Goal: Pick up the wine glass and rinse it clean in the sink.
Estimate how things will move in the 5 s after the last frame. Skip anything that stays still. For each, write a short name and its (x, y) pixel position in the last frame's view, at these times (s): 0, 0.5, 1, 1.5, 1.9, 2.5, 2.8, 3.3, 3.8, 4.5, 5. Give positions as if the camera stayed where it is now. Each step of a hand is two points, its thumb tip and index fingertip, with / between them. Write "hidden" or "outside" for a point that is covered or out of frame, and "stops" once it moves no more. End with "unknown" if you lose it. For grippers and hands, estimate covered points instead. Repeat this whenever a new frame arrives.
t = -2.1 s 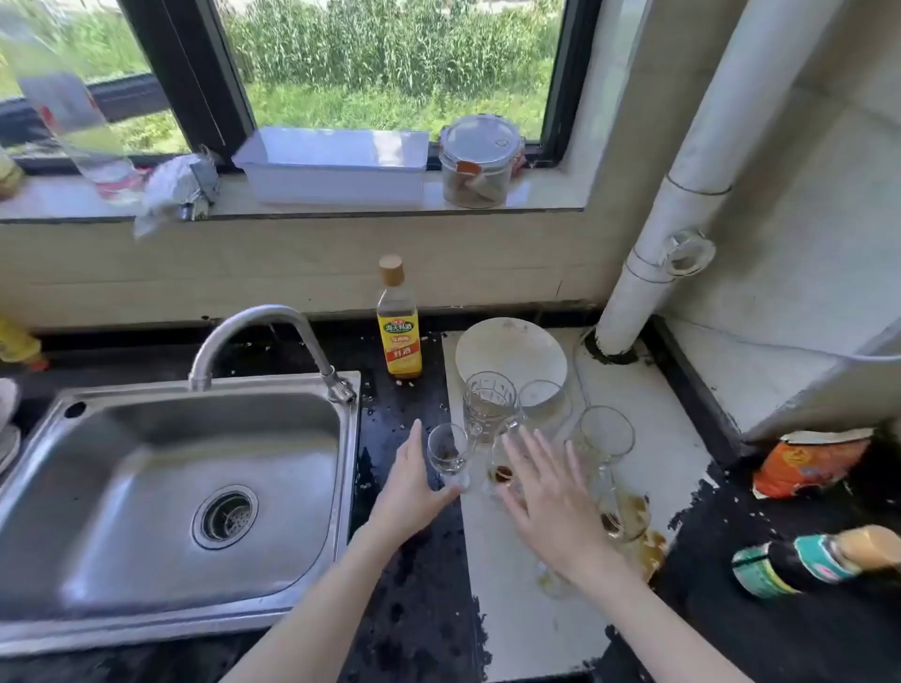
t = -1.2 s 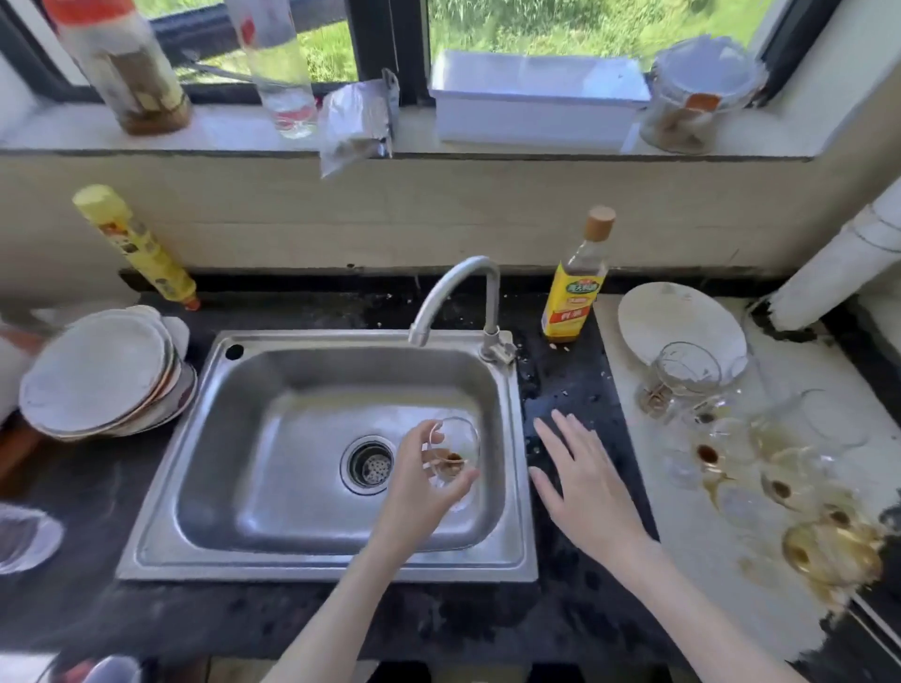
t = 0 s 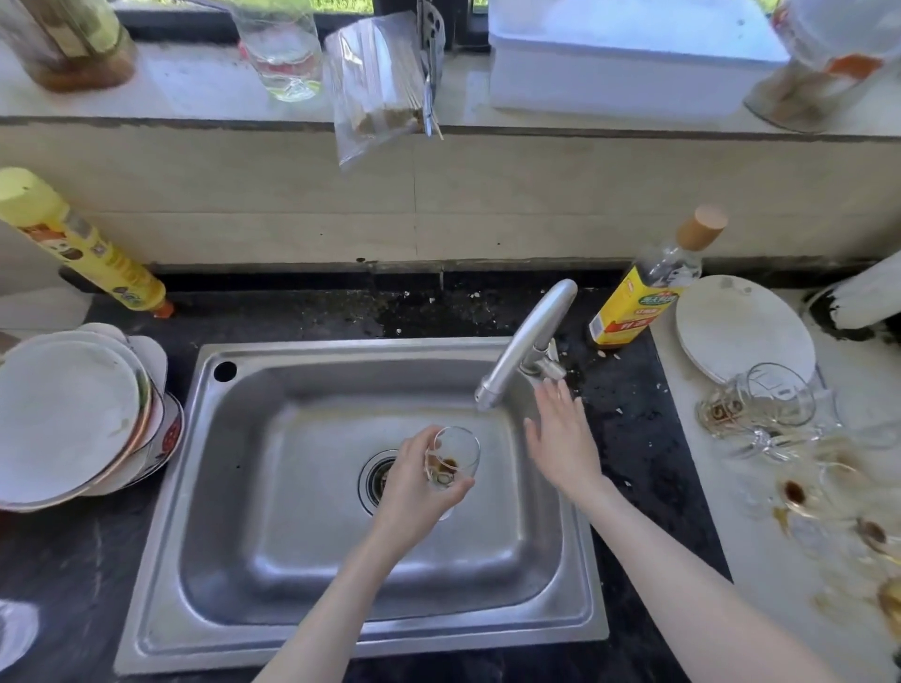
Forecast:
small clear wine glass: (449, 462) (445, 470) (455, 464) (465, 506) (470, 471) (468, 451) (456, 464) (460, 466) (470, 457) (475, 466) (494, 464)
metal faucet handle: (549, 370) (549, 382) (547, 389) stops
left hand: (472, 480)/(450, 432) (468, 488)/(444, 437) (472, 466)/(459, 435) (460, 466)/(459, 503) (479, 472)/(460, 442) (467, 455)/(455, 422) (452, 465)/(452, 457) (455, 469)/(446, 440) (445, 445)/(450, 447) (460, 496)/(466, 493) (484, 489)/(486, 483)
right hand: (532, 415)/(532, 379) (519, 438)/(529, 392) (485, 463)/(468, 460) (469, 497)/(467, 501) (459, 497)/(475, 455) (471, 457)/(457, 439) (474, 445)/(441, 484) (469, 432)/(443, 463) (471, 422)/(448, 438) (482, 417)/(449, 477) (494, 412)/(465, 462)

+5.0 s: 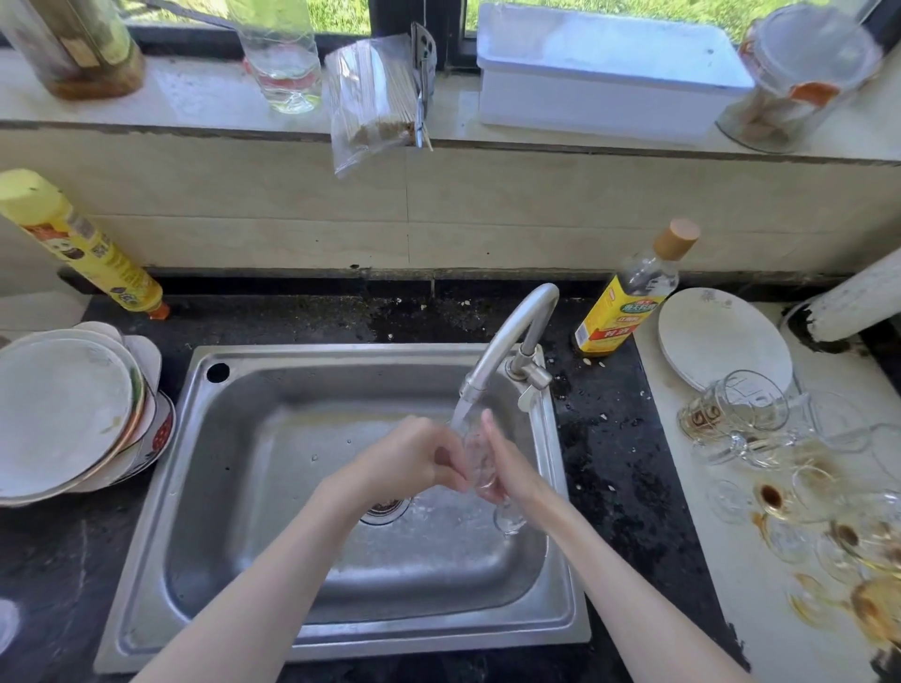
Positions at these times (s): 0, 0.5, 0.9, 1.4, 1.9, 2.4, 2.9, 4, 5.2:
small clear wine glass: (477, 462) (463, 462) (460, 460) (462, 460) (462, 472) (464, 459) (451, 456) (399, 437) (439, 443)
left hand: (467, 485)/(468, 479) (450, 476)/(446, 469) (458, 476)/(441, 461) (460, 476)/(460, 471) (457, 502)/(469, 498) (457, 488)/(460, 486) (442, 423)/(440, 437) (372, 416)/(378, 433) (413, 432)/(419, 458)
right hand: (478, 411)/(450, 460) (450, 426)/(433, 435) (445, 420)/(433, 443) (450, 422)/(438, 429) (468, 416)/(430, 451) (472, 406)/(425, 458) (472, 411)/(426, 451) (444, 432)/(433, 419) (491, 435)/(479, 430)

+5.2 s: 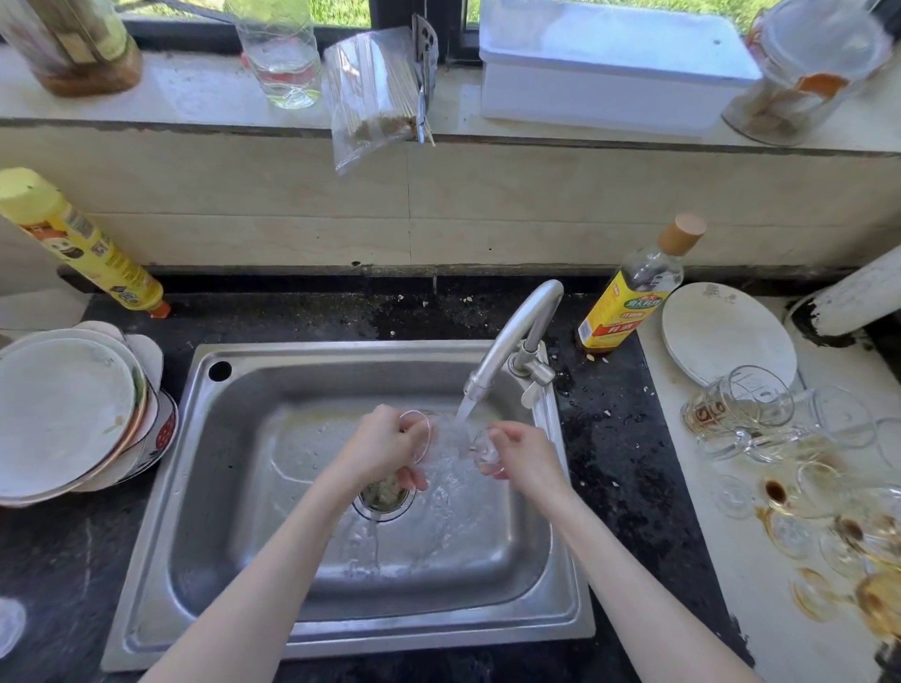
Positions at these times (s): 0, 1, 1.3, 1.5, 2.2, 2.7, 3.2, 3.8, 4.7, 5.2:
small clear wine glass: (443, 441) (444, 443) (447, 451) (456, 454) (445, 437) (468, 440) (446, 432) (455, 434) (450, 428) (461, 443)
left hand: (417, 430)/(424, 457) (422, 432)/(438, 444) (432, 439)/(433, 466) (428, 436)/(448, 449) (429, 419)/(431, 441) (490, 458)/(482, 408) (474, 449)/(458, 407) (475, 457)/(465, 407) (472, 447)/(460, 406) (470, 469)/(455, 422)
right hand: (495, 432)/(483, 428) (468, 425)/(462, 439) (450, 440)/(452, 420) (472, 404)/(448, 431) (460, 424)/(448, 414) (490, 407)/(446, 420) (516, 414)/(508, 415) (524, 406)/(518, 408) (520, 421)/(499, 435) (491, 428)/(484, 437)

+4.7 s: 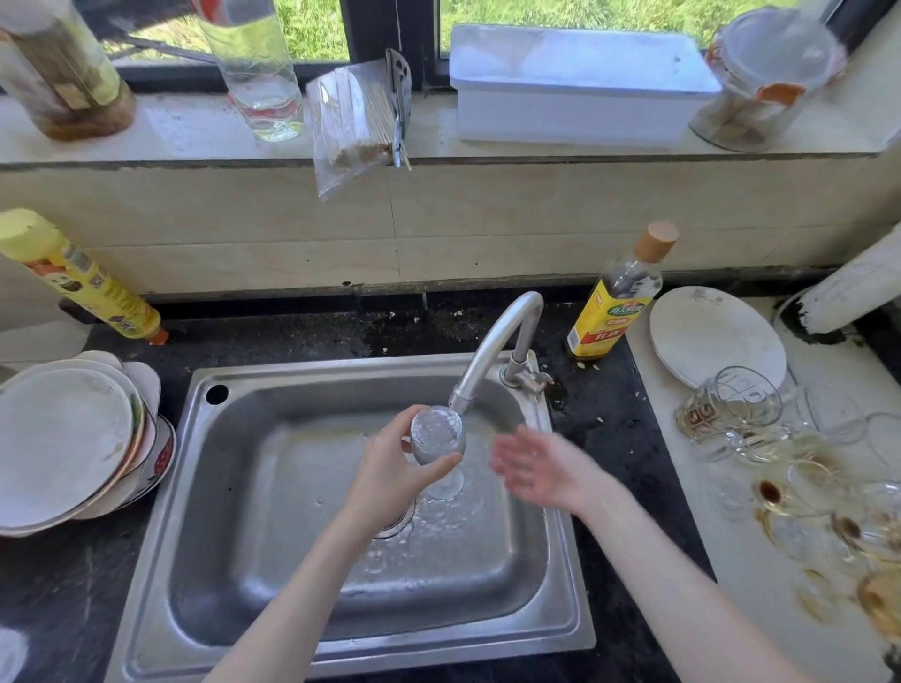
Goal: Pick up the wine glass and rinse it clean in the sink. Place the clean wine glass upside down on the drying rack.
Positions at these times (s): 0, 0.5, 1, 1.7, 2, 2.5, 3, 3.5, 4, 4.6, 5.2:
small clear wine glass: (438, 441) (451, 455) (463, 463) (539, 515) (656, 676) hidden hidden hidden hidden hidden hidden
left hand: (460, 459)/(446, 419) (460, 481)/(444, 434) (465, 498)/(444, 443) (472, 528)/(450, 475) (513, 646)/(510, 589) outside unknown
right hand: (510, 431)/(490, 446) (481, 440)/(474, 449) (476, 436)/(474, 435) (540, 491)/(544, 487) (662, 665)/(656, 640) unknown

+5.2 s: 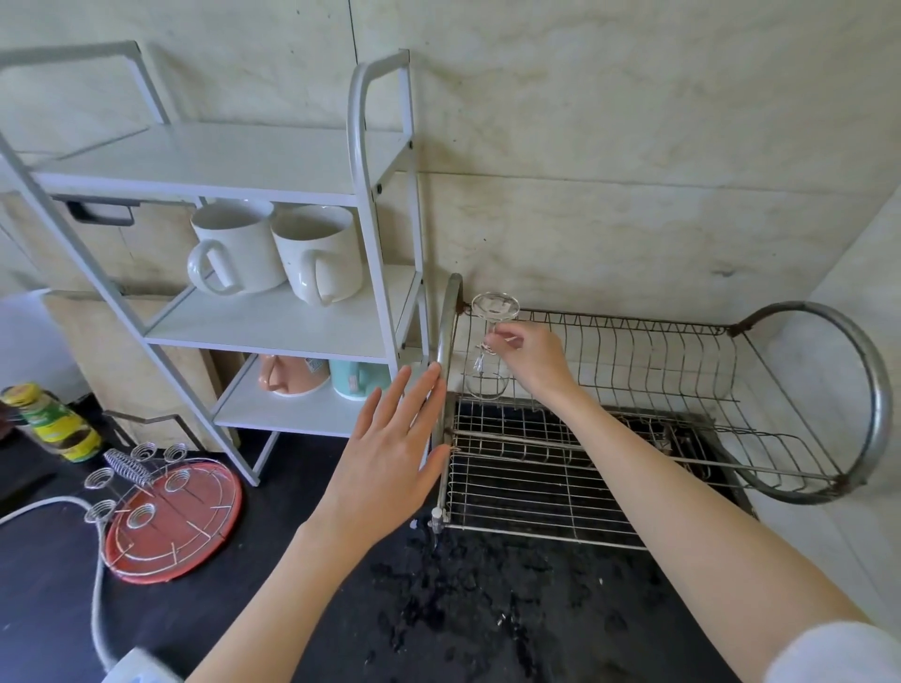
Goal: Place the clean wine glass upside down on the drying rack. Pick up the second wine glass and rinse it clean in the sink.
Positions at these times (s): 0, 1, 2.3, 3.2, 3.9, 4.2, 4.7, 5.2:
left hand: (445, 441)/(439, 380) outside outside outside unknown
right hand: (486, 334)/(488, 331) outside outside outside unknown

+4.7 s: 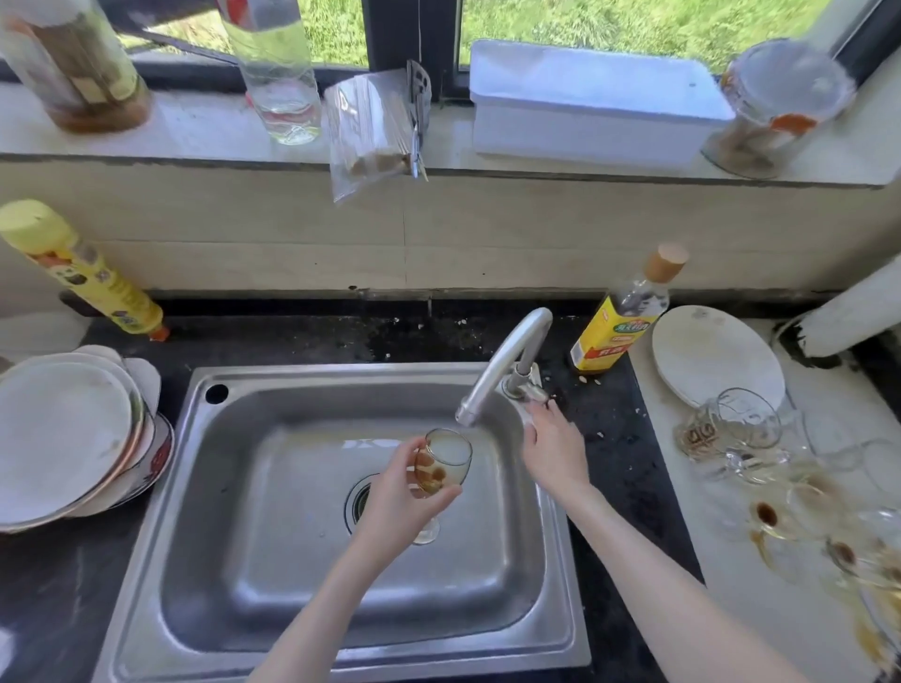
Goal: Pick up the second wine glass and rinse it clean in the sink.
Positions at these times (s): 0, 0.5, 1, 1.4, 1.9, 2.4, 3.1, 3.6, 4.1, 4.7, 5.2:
tall stemmed wine glass: (439, 469) (435, 474) (433, 488) (439, 502) (439, 452) (447, 457) (469, 476) (465, 465) (462, 470) stops
left hand: (458, 492)/(437, 445) (455, 494)/(429, 444) (451, 484)/(429, 471) (449, 487)/(452, 501) (446, 449)/(429, 432) (445, 471)/(432, 444) (458, 506)/(468, 499) (463, 484)/(456, 474) (468, 493)/(473, 479) (457, 484)/(447, 478) (457, 488)/(441, 472)
right hand: (531, 422)/(527, 392) (515, 448)/(521, 405) (482, 454)/(478, 456) (447, 479)/(441, 480) (455, 441)/(439, 426) (462, 441)/(446, 429) (475, 421)/(450, 473) (455, 423)/(435, 458) (453, 435)/(437, 452) (444, 428)/(432, 454) (446, 441)/(432, 456)

